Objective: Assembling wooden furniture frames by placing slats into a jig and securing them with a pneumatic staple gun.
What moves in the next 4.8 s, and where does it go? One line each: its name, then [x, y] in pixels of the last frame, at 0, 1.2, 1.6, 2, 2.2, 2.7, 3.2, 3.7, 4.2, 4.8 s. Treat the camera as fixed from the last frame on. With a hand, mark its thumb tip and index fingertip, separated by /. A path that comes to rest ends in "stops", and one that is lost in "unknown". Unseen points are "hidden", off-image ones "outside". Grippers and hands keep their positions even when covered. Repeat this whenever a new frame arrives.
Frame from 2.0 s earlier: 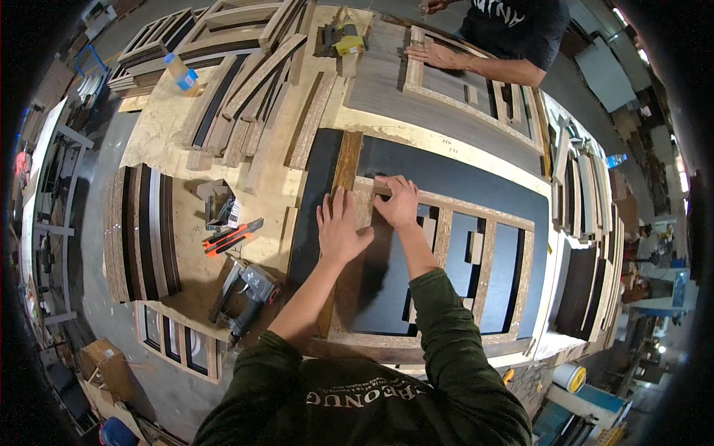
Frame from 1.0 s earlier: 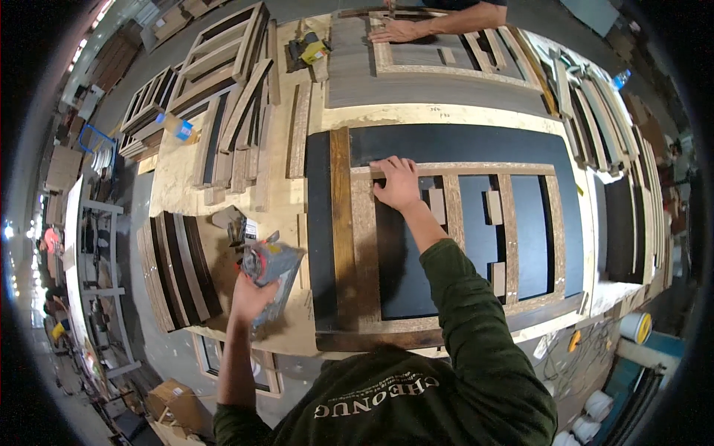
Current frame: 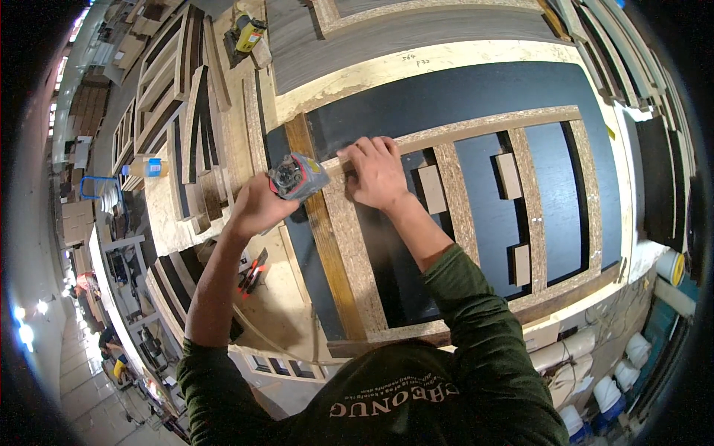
grey pneumatic staple gun: [295, 178] [294, 194] [285, 274] [340, 301] [363, 296] [383, 170] [381, 153] [398, 145] [393, 144] [396, 309]
left hand: [293, 199]/[289, 189] [296, 217]/[291, 201] [299, 297]/[281, 272] [355, 326]/[339, 314] [379, 316]/[362, 304] [394, 190]/[376, 170] [386, 172]/[370, 160] [404, 168]/[386, 148] [398, 166]/[386, 155] [401, 326]/[388, 314]
right hand: [355, 177]/[347, 155] [354, 177]/[347, 131] [352, 171]/[344, 131] [458, 144]/[448, 114] [448, 149]/[446, 118] [451, 150]/[453, 123] [449, 153]/[452, 126] [450, 151]/[452, 124] [449, 153]/[451, 124] [438, 158]/[431, 143]

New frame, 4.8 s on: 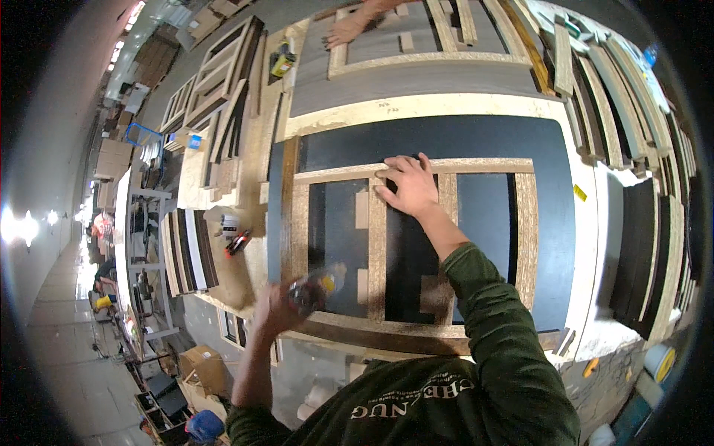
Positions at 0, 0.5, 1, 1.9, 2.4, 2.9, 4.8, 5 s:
grey pneumatic staple gun: [314, 290] [272, 355] [248, 283] stops
left hand: [309, 301]/[303, 289] [287, 357]/[280, 351] [268, 279]/[257, 269] [328, 298]/[305, 264] [325, 289]/[304, 257] [328, 287]/[305, 258] [315, 288]/[295, 261] [313, 284]/[293, 259]
right hand: [381, 188]/[383, 176] [387, 166]/[392, 160] [413, 157]/[421, 140] [404, 169]/[412, 159] [409, 174]/[414, 160] [415, 158]/[417, 145] [394, 172]/[396, 162] [389, 170]/[391, 161]

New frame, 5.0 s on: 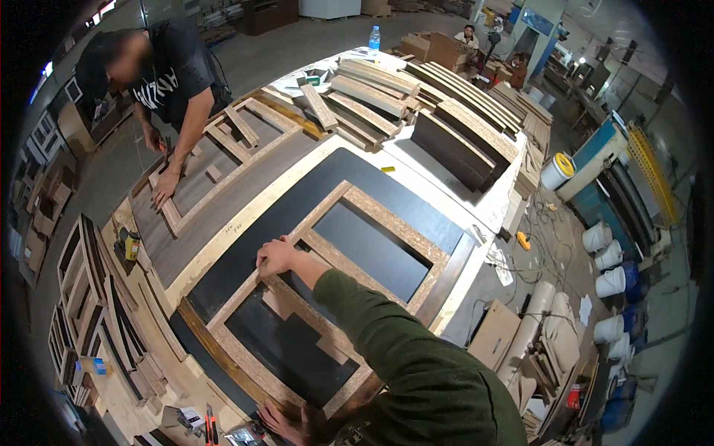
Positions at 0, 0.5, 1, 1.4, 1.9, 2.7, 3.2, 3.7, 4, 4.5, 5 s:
orange and black utility knives: [211, 426] [211, 426] [211, 426] [211, 426] [214, 422] [291, 427] [287, 442] [299, 429] [297, 440] outside [288, 399]
left hand: [300, 405]/[265, 401] [308, 409]/[269, 404] [312, 388]/[274, 385] outside [227, 432]/[214, 430] [309, 429]/[304, 420] [302, 440]/[294, 428] [307, 430]/[299, 416] [304, 441]/[298, 428] [300, 445]/[302, 433] [296, 402]/[284, 384]
right hand: [266, 273]/[262, 267] [258, 274]/[255, 268] [273, 250]/[270, 245] [268, 254]/[258, 240] [305, 372]/[297, 368] [281, 420]/[273, 418] [280, 435]/[271, 437] [288, 419]/[279, 423] [287, 431]/[277, 432] [289, 438]/[280, 441] [282, 368]/[267, 369]

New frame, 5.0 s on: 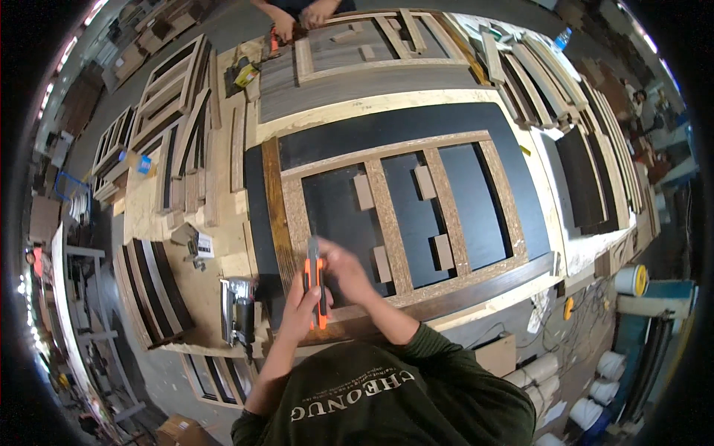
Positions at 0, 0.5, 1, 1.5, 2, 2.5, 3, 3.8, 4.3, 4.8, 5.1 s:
orange and black utility knives: [315, 282] [346, 175] [350, 170] [351, 168] [351, 165] [349, 166] [346, 162] [344, 166] [294, 267] [313, 307] [288, 318]
left hand: [317, 289]/[318, 266] [344, 186]/[342, 166] [346, 179]/[350, 164] [347, 177]/[352, 163] [347, 173]/[353, 158] [346, 174]/[351, 160] [344, 170]/[352, 157] [349, 176]/[354, 159] [303, 278]/[296, 260] [325, 310]/[313, 291] [303, 328]/[295, 314]
right hand: [329, 250]/[313, 243] [377, 179]/[394, 155] [376, 179]/[392, 155] unknown

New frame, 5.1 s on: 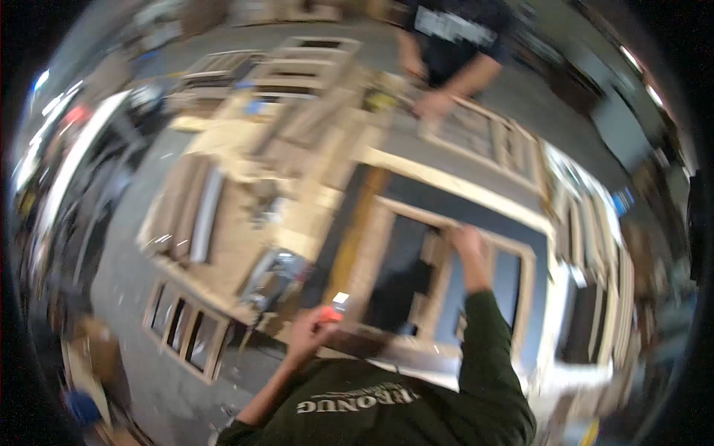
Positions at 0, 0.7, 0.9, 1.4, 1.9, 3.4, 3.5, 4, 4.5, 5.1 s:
orange and black utility knives: [331, 312] [324, 318] [323, 318] [296, 286] [255, 225] stops
left hand: [336, 327]/[335, 313] [336, 326]/[331, 308] [337, 326]/[329, 307] [308, 296]/[306, 278] [227, 236]/[217, 219] [256, 276]/[257, 262] [257, 278]/[259, 265] [261, 274]/[258, 259] [258, 278]/[255, 262] [257, 287]/[254, 271]
right hand: [454, 232]/[456, 233] [457, 238]/[461, 242] [460, 234]/[459, 241] [461, 228]/[456, 230] outside outside outside outside outside [275, 436]/[236, 419]

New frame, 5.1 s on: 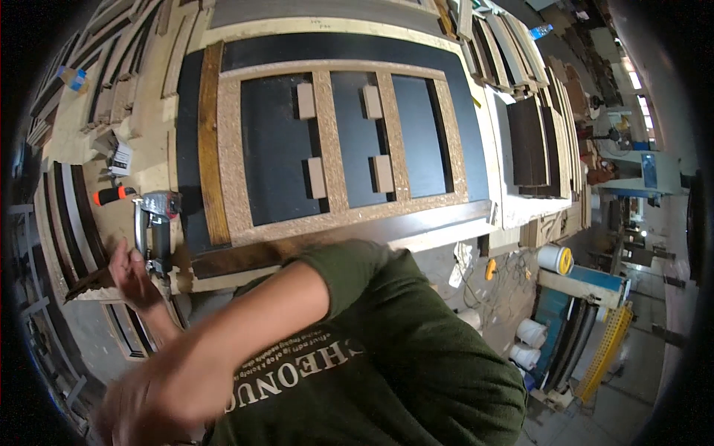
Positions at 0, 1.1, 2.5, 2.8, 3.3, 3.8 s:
grey pneumatic staple gun: [156, 226] [156, 226] [184, 201] [175, 221] [131, 242] [126, 253]
left hand: [133, 260]/[122, 245] [224, 304]/[210, 299] [166, 308]/[159, 301] [156, 293]/[148, 285] [148, 270]/[126, 263] [145, 271]/[131, 265]
right hand: outside [332, 81]/[334, 58] [193, 190]/[195, 194] [184, 203]/[187, 215] [149, 228]/[153, 237] [141, 253]/[143, 254]

